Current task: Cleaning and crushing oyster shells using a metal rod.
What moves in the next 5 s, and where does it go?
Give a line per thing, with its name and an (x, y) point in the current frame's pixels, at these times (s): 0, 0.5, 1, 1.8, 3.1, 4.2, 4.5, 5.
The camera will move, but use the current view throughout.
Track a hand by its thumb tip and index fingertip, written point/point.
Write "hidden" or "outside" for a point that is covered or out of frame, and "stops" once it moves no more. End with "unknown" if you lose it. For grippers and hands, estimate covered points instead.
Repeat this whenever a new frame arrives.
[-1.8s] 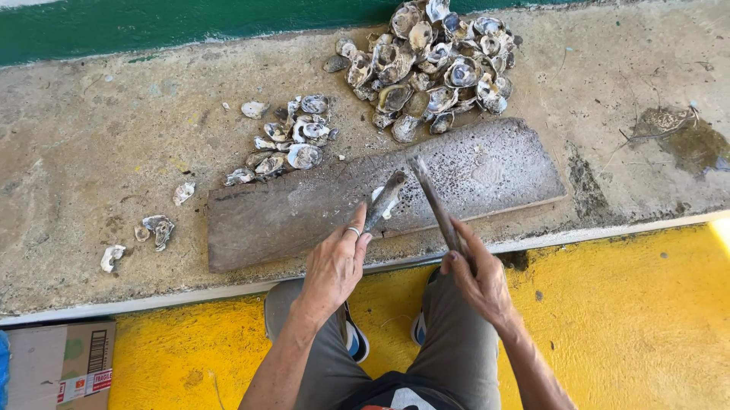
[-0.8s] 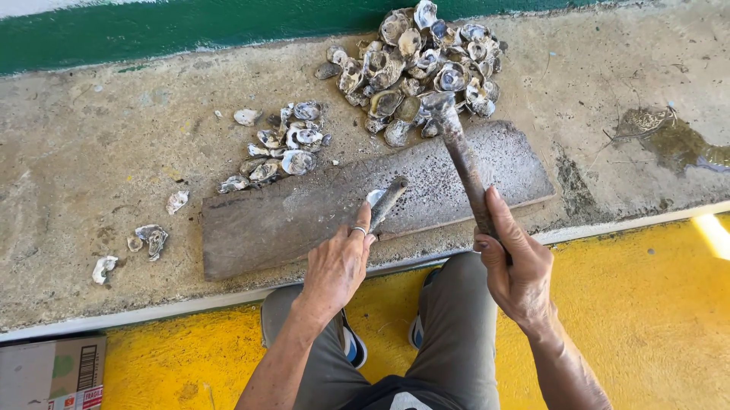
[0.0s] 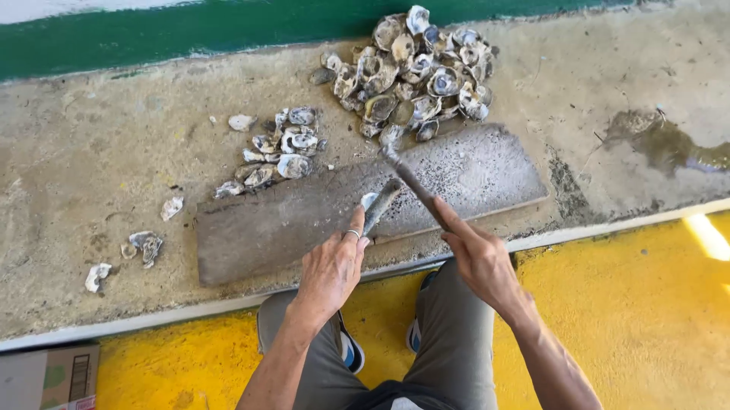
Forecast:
metal hammer with rusty handle: (419, 191) (484, 170) (421, 186) (436, 183) (451, 177) (416, 210) (417, 209) (396, 199)
gray rod with nail punch: (378, 208) (374, 210) (372, 211) (370, 212) (371, 210) (364, 215) (367, 214) (370, 213)
left hand: (364, 241)/(356, 205) (365, 244)/(355, 210) (363, 243)/(352, 208) (362, 245)/(351, 210) (363, 242)/(352, 205) (361, 254)/(346, 217) (359, 249)/(346, 210) (362, 243)/(350, 205)
right hand: (445, 236)/(441, 195) (492, 235)/(503, 193) (453, 238)/(448, 202) (451, 238)/(454, 203) (467, 241)/(479, 204) (432, 259)/(436, 226) (437, 256)/(440, 221) (430, 248)/(424, 211)

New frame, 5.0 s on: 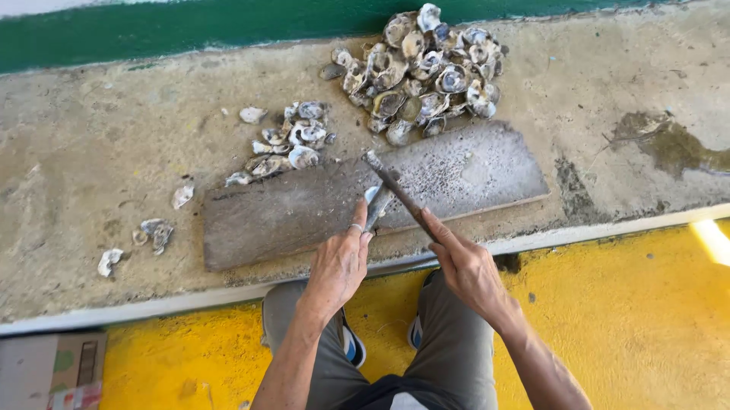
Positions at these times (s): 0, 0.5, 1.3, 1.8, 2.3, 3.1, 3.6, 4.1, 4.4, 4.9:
metal hammer with rusty handle: (401, 197) (416, 187) (419, 193) (407, 202) (403, 199) (444, 191) (455, 195) stops
gray rod with nail punch: (375, 211) (378, 203) (408, 237) (406, 257) (399, 265) (436, 251) (448, 249) stops
white oyster shell with dark spot: (375, 198) (375, 198) (390, 211) (384, 217) (380, 223) (348, 179) (396, 56) (391, 28) stops
brown-rimmed white oyster shell: (307, 133) (307, 133) (307, 133) (307, 133) (307, 133) (307, 133) (307, 133) (299, 131) (294, 129) (287, 126)
left hand: (367, 240)/(356, 202) (367, 239)/(357, 202) (409, 272)/(389, 229) (378, 222)/(360, 198) (375, 220)/(370, 201) (340, 178)/(332, 164) (386, 63)/(374, 42) (302, 96)/(306, 99) (309, 149)/(296, 127) (295, 141)/(292, 125)
right hand: (433, 246)/(428, 209) (441, 240)/(439, 201) (415, 251)/(429, 223) (399, 256)/(425, 229) (393, 263)/(416, 232) (434, 247)/(449, 222) (446, 244)/(463, 220) stops

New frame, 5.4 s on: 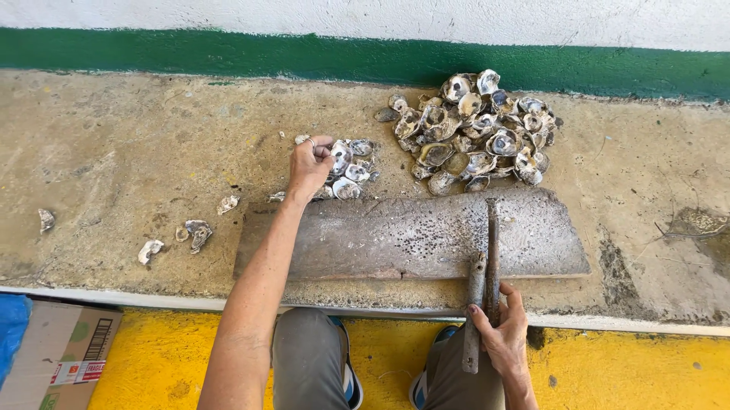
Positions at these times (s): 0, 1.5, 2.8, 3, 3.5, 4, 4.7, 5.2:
metal hammer with rusty handle: (493, 257) (496, 247) (453, 236) (454, 233) (462, 244) (469, 250) (499, 243) (471, 243)
gray rod with nail punch: (473, 312) (476, 297) (454, 290) (449, 290) (417, 252) (420, 249) stops
brown-rimmed white oyster shell: (339, 156) (430, 228) (445, 236) stops
left hand: (332, 161)/(331, 145) (424, 228)/(428, 209) (425, 252)/(427, 235) (458, 328)/(435, 275) (398, 277)/(404, 248) (402, 271)/(408, 241) stops
right hand: (473, 307)/(494, 285) (470, 301)/(500, 277) (446, 286)/(474, 258) (446, 280)/(469, 256) (475, 295)/(486, 266) (485, 302)/(493, 264) (509, 300)/(526, 262) (490, 298)/(492, 261)

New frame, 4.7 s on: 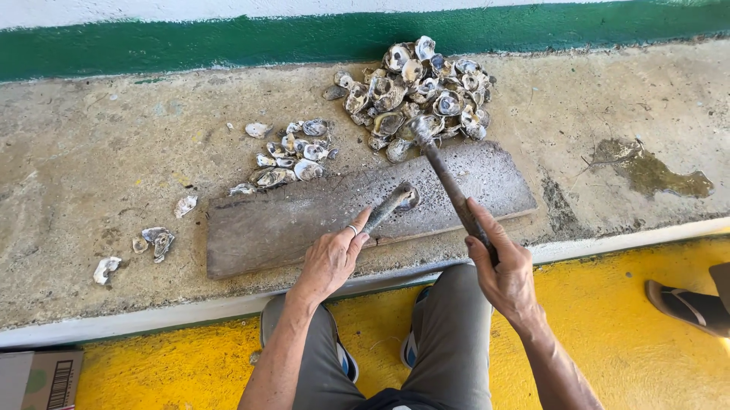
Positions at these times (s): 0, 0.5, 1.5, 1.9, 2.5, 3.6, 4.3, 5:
metal hammer with rusty handle: (452, 191) (427, 198) (429, 198) (426, 200) (443, 183) (410, 195) (412, 207) (406, 207)
gray rod with nail punch: (382, 211) (384, 212) (381, 210) (381, 210) (382, 208) (389, 229) (411, 263) (404, 260)
brown-rimmed white oyster shell: (407, 199) (407, 199) (407, 199) (407, 199) (407, 199) (398, 196) (379, 194) (379, 195)
left hand: (366, 239)/(366, 209) (365, 239)/(366, 209) (363, 237)/(363, 206) (362, 239)/(362, 208) (364, 238)/(363, 208) (384, 257)/(377, 226) (385, 198)/(373, 184) (374, 203)/(378, 196)
right hand: (468, 240)/(477, 202) (452, 244)/(448, 210) (456, 247)/(454, 213) (453, 246)/(448, 211) (463, 235)/(463, 203) (405, 243)/(419, 213) (406, 260)/(424, 229) (398, 257)/(415, 227)

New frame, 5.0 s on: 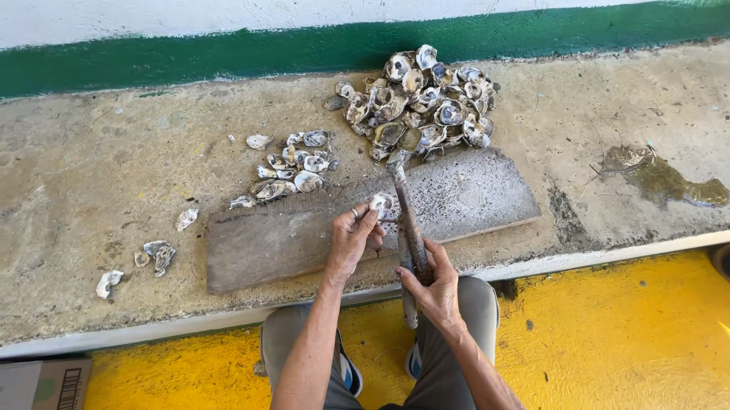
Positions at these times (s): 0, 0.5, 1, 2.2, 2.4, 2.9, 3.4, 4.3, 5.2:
metal hammer with rusty handle: (408, 219) (408, 221) (438, 225) (441, 230) (442, 226) stops
gray rod with nail punch: (407, 273) (407, 279) (433, 282) stops
brown-rimmed white oyster shell: (382, 206) (388, 210) (374, 204) (408, 118) (426, 60) hidden hidden hidden hidden
round bluish-white oyster shell: (308, 181) (308, 181) (308, 181) (308, 181) (308, 181) (306, 185) (294, 161) (292, 160) hidden
left hand: (376, 215)/(381, 207) (385, 217)/(383, 206) (373, 210)/(375, 202) (394, 124)/(390, 102) (367, 101)/(355, 78) (313, 193)/(295, 146) (284, 173)/(270, 142) (265, 202)/(266, 200) (271, 182)/(254, 153)
right hand: (400, 271)/(418, 239) (401, 275)/(422, 244) (428, 280)/(452, 244) (434, 278)/(450, 251) stops

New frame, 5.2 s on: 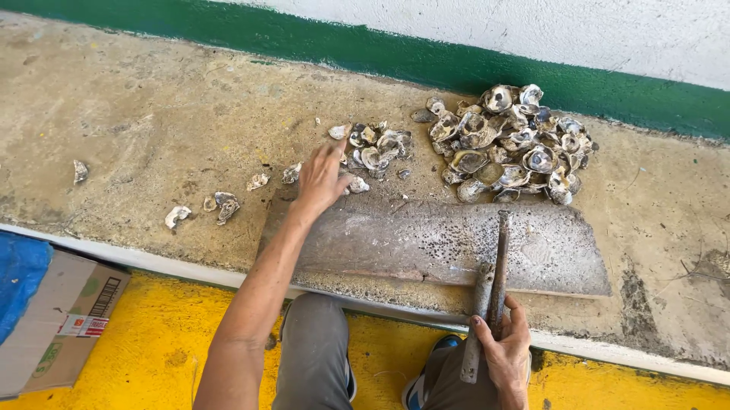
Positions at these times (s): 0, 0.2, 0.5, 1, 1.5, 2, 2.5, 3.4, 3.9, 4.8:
metal hammer with rusty handle: (501, 270) (502, 270) (498, 272) (496, 273) (498, 272) (496, 271) (497, 273) (484, 251) (466, 253) (464, 254)
gray rod with nail punch: (477, 322) (477, 324) (476, 325) (474, 325) (476, 322) (475, 321) (476, 321) (472, 306) stops
small jagged gray oyster shell: (292, 173) (292, 173) (292, 173) (298, 168) (418, 183) (486, 232) (487, 238) (482, 244) (473, 245) (477, 250)
elongated tan oyster shell: (355, 184) (355, 184) (383, 187) stops
blue-gray oyster shell: (395, 143) (407, 162) (407, 168) stops
left hand: (346, 172)/(340, 141) (344, 188)/(339, 164) (373, 164)/(367, 137) (293, 190)/(281, 176) (372, 192)/(374, 192) (431, 235)/(448, 236) (423, 241)/(430, 233) (432, 254)/(435, 246) stops
right hand: (478, 319)/(502, 297) (479, 320)/(504, 299) (476, 322)/(501, 298) (473, 323)/(497, 299) (474, 321)/(500, 297) (474, 318)/(499, 294) (472, 319)/(499, 296) (467, 298)/(495, 275) (461, 302)/(486, 276) (461, 297)/(484, 274)

